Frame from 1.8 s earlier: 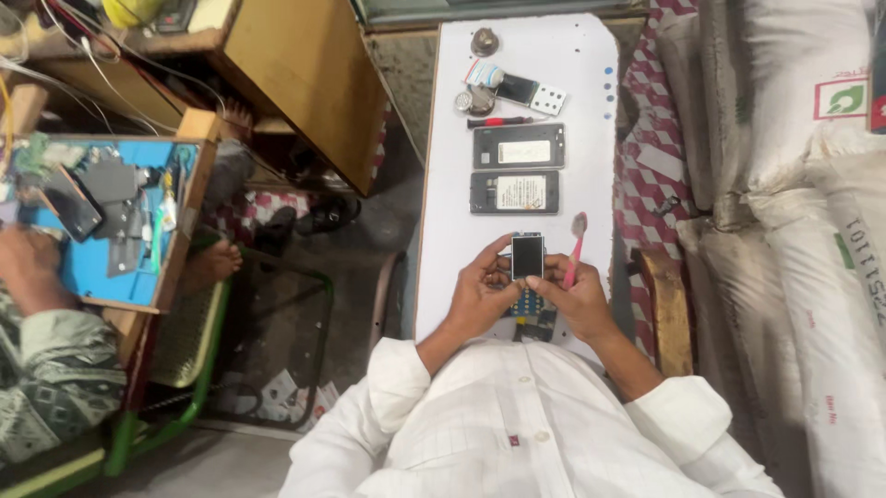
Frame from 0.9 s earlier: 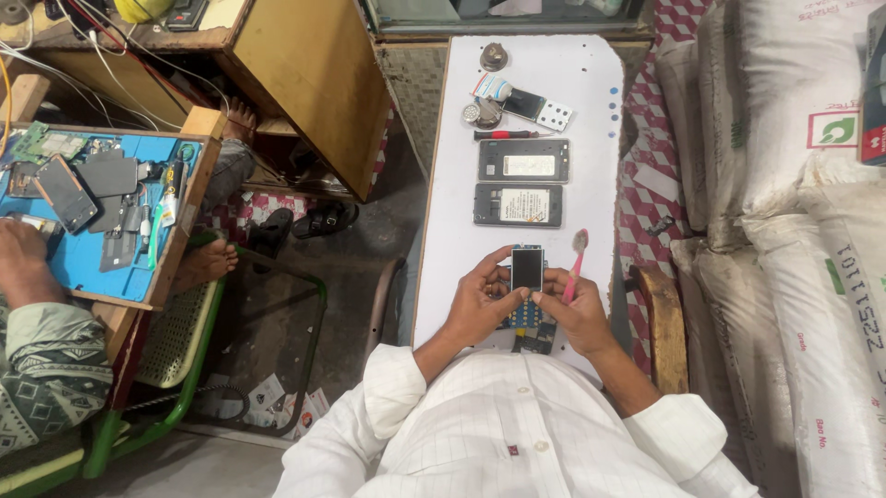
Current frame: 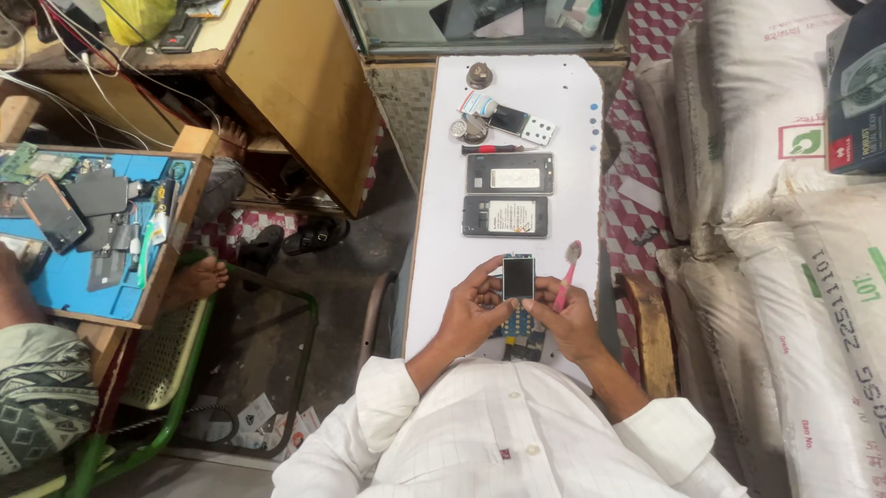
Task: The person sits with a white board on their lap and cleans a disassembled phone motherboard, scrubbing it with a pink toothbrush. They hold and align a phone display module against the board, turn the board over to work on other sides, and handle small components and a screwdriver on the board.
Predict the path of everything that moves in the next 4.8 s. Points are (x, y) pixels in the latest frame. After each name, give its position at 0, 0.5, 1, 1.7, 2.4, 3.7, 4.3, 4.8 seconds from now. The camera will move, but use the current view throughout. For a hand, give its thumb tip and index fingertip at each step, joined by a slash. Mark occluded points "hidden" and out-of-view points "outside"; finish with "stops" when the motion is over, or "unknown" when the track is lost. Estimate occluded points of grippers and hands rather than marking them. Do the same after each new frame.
right hand: (527, 304)/(520, 288) (534, 297)/(528, 284) (538, 296)/(530, 283) (550, 292)/(530, 283) (553, 297)/(531, 284) (537, 296)/(530, 289) (537, 296)/(530, 286) (530, 302)/(528, 286)

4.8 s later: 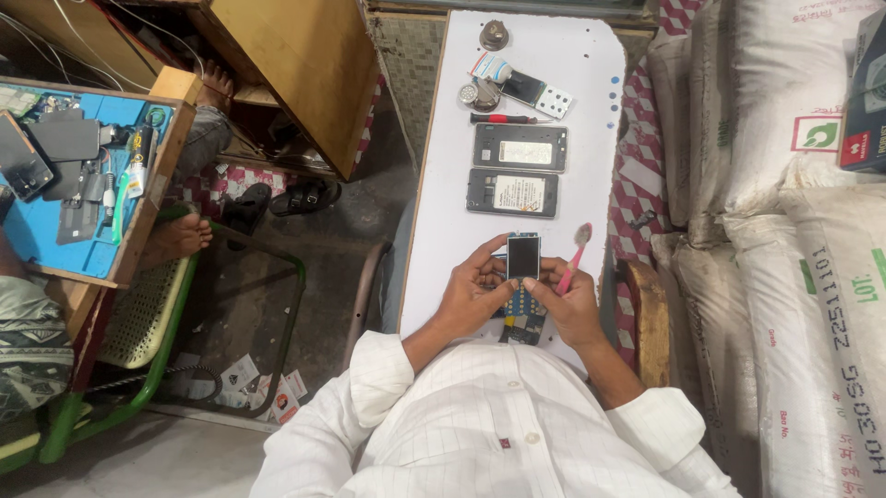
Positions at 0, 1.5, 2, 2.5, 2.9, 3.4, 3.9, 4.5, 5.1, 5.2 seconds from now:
pink toothbrush: (573, 260) (566, 260) (560, 264) (560, 265) (561, 266) (561, 266) (570, 258) (577, 250) (586, 247) (586, 248)
left hand: (515, 284)/(510, 234) (515, 276)/(511, 245) (514, 275)/(510, 255) (513, 274)/(509, 254) (511, 274)/(508, 252) (508, 273)/(505, 247) (511, 274)/(510, 247) (510, 277)/(511, 251) stops
right hand: (528, 282)/(526, 265) (521, 286)/(524, 264) (518, 289)/(520, 268) (521, 288)/(520, 269) (523, 289)/(521, 268) (526, 286)/(521, 267) (530, 275)/(527, 274) (540, 269)/(533, 265) (548, 268)/(538, 270) (547, 269)/(537, 269)

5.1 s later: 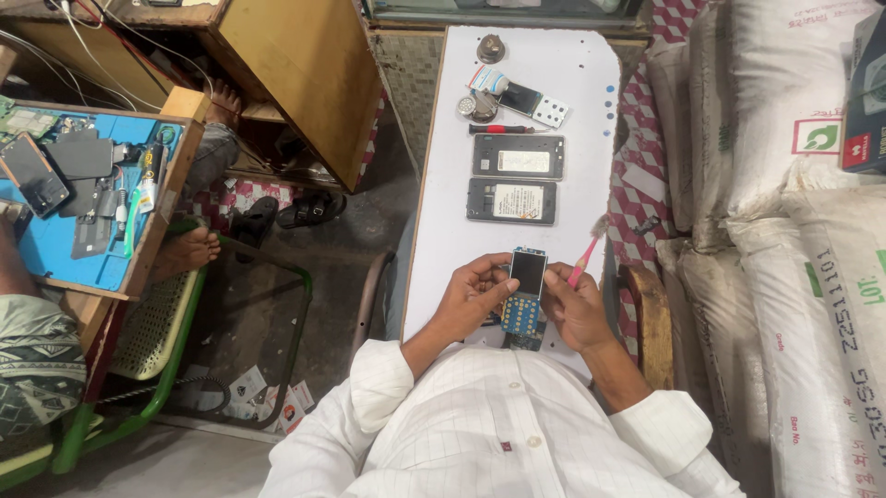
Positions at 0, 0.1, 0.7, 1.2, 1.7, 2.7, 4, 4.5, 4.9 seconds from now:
left hand: (514, 285)/(518, 260) (514, 284)/(518, 260) (517, 287)/(521, 262) (519, 290)/(523, 265) (515, 286)/(518, 262) (515, 283)/(523, 264) (532, 308)/(538, 269) (535, 310)/(538, 264) (529, 301)/(539, 273)
right hand: (550, 274)/(540, 277) (549, 276)/(539, 276) (553, 278)/(545, 271) (553, 280)/(553, 275) (550, 279)/(545, 274) (548, 281)/(544, 276) (538, 293)/(543, 286) (547, 283)/(548, 277) (538, 290)/(551, 265)

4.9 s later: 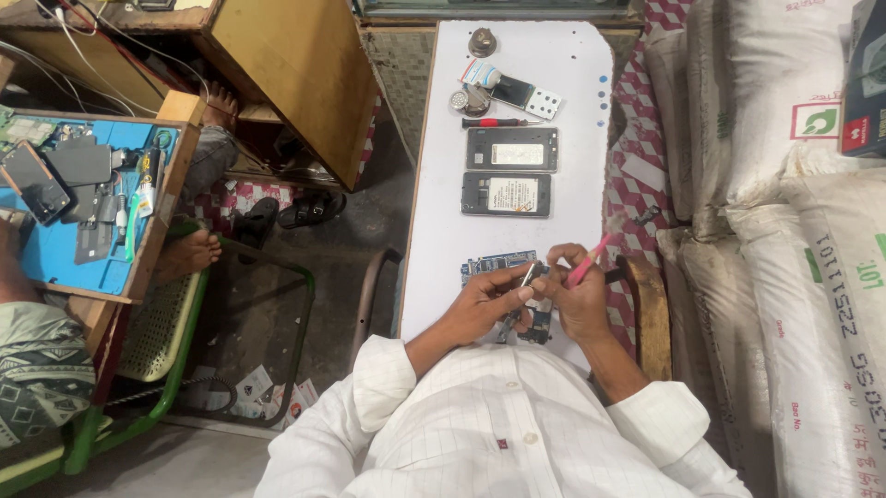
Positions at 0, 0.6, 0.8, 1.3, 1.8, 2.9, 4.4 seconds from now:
blue phone motherboard with display: (519, 295) (515, 298) (516, 299) (477, 240) (439, 202) (514, 248) (514, 267)
pink toothbrush: (592, 255) (588, 255) (587, 255) (617, 239) (618, 245) (616, 249) (597, 257)
left hand: (527, 294)/(537, 266) (521, 282)/(540, 271) (524, 282)/(542, 272) (469, 225)/(503, 222) (403, 183)/(458, 175) (525, 265)/(513, 211) (529, 285)/(518, 256)
right hand: (535, 283)/(548, 257) (532, 282)/(538, 258) (537, 280)/(540, 260) (578, 251)/(561, 241) (580, 254)/(562, 257) (555, 271)/(558, 261) (541, 277)/(540, 266)

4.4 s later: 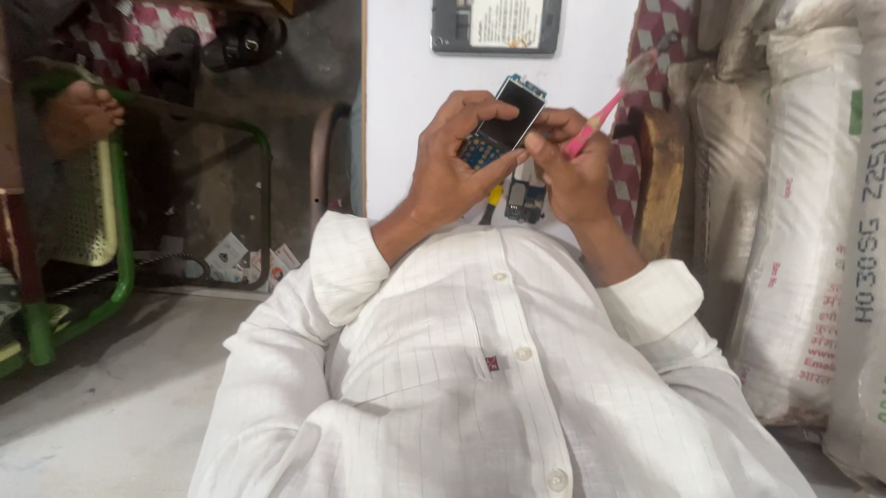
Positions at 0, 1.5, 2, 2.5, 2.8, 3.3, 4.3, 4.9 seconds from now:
blue phone motherboard with display: (501, 127) (467, 100) (496, 111) (482, 100) (451, 68) (463, 74) (509, 116) (507, 107)
pink toothbrush: (606, 111) (576, 135) (618, 112) (588, 93) (540, 83) (537, 87) (616, 98) (614, 104)
left hand: (519, 152)/(507, 113) (443, 94)/(477, 63) (482, 119)/(486, 108) (442, 95)/(462, 100) (413, 87)/(430, 76) (435, 102)/(448, 85) (465, 119)/(477, 100) (451, 111)/(462, 78)
right hand: (533, 138)/(533, 123) (514, 151)/(520, 125) (542, 135)/(537, 130) (554, 131)/(565, 91) (557, 117)/(555, 90) (548, 122)/(544, 97) (565, 123)/(567, 99) (559, 127)/(569, 98)

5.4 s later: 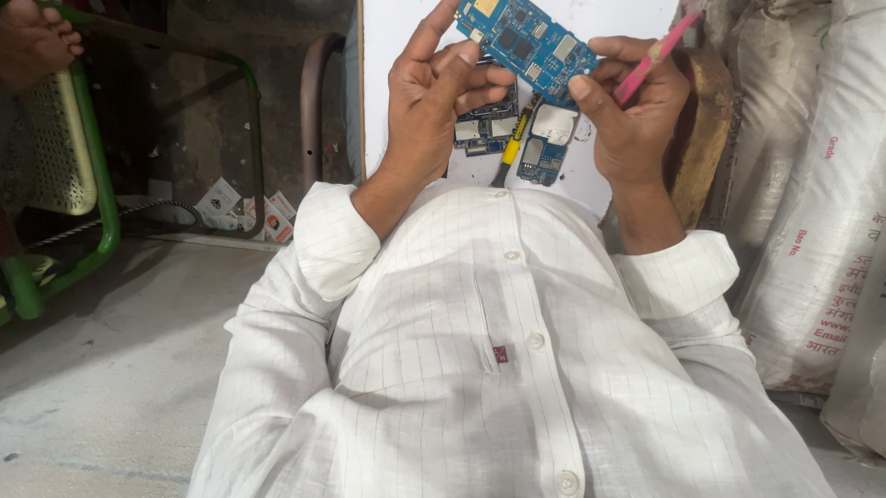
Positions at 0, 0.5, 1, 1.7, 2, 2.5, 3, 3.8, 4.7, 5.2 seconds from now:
left hand: (471, 53)/outside (471, 54)/(469, 5) (475, 55)/outside (476, 63)/(468, 5) (481, 65)/(468, 7) (476, 64)/(471, 10) (477, 64)/outside (497, 70)/(488, 43) (475, 63)/(480, 25) (480, 67)/(476, 38)
right hand: (577, 85)/(599, 47) (573, 89)/(598, 54) (576, 89)/(600, 55) (572, 92)/(593, 63) (570, 90)/(594, 62) (569, 93)/(592, 65) (569, 88)/(590, 59) (579, 86)/(594, 57) (576, 89)/(595, 60) (567, 94)/(588, 69)

